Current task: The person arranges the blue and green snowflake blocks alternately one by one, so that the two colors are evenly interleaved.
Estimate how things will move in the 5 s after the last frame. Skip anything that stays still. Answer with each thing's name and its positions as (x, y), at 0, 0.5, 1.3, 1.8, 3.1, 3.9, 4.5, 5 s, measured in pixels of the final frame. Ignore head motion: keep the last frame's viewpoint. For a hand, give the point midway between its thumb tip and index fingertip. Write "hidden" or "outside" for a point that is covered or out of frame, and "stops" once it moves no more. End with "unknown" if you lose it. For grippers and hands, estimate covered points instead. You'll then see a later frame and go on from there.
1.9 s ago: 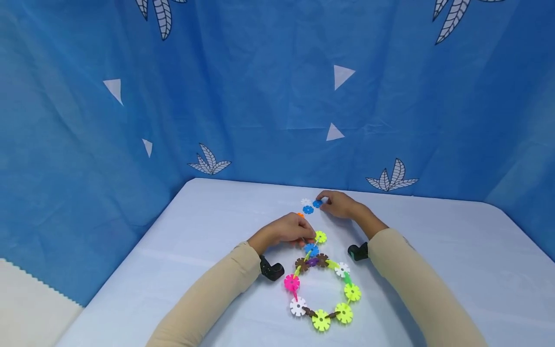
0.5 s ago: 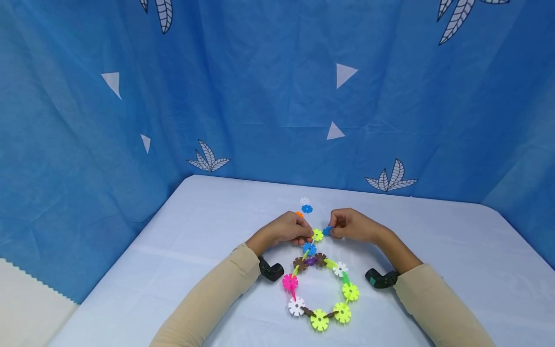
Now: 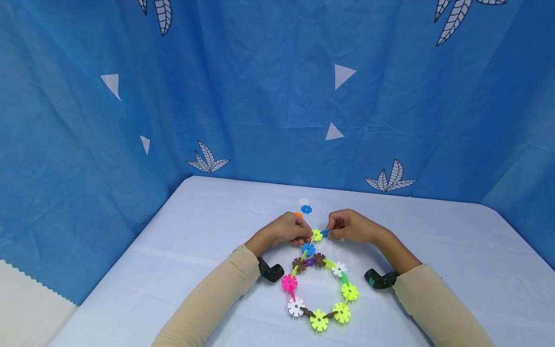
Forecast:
blue snowflake block: (306, 209) (306, 209) (306, 209) (314, 212) (335, 229) (331, 231) (328, 232) (327, 232)
right hand: (330, 237) (329, 237) (316, 210) (314, 216) (336, 227) (331, 229) stops

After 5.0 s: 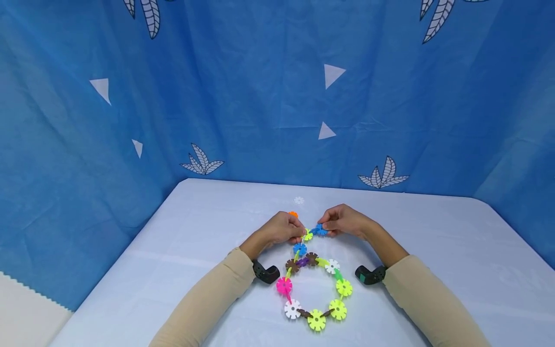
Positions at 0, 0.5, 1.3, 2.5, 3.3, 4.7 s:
blue snowflake block: (314, 231) (310, 234) (302, 237) (301, 236) hidden hidden
blue snowflake block: (321, 230) (317, 232) (307, 234) stops
white snowflake block: (298, 200) (298, 200) (298, 200) (321, 230) (319, 232) (314, 233)
left hand: (306, 234) (304, 239) (295, 243) (297, 236) stops
right hand: (322, 228) (318, 229) (301, 204) (325, 234) (323, 237) (319, 240)

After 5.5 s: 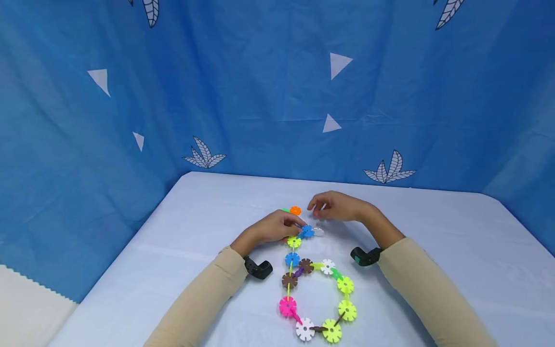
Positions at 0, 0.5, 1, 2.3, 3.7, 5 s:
orange snowflake block: (296, 210) (297, 211) (314, 217) (329, 232) (325, 232) (324, 233)
left hand: (304, 231) (303, 232) (305, 231) (302, 232) (301, 232) (295, 240)
right hand: (312, 218) (298, 214) (315, 218) (330, 231) (326, 232) (299, 209)

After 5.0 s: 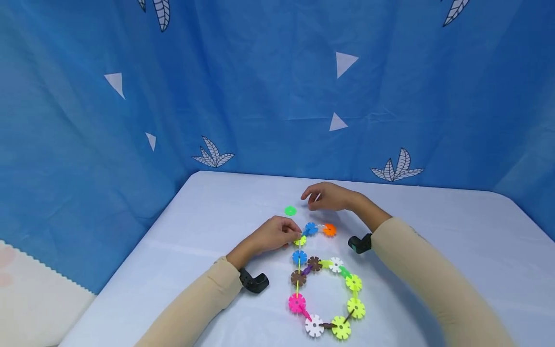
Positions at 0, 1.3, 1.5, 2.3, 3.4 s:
green snowflake block: (290, 210) (338, 218) (343, 224) (343, 229) hidden
right hand: (305, 207) (341, 219) (349, 226) (349, 235) unknown

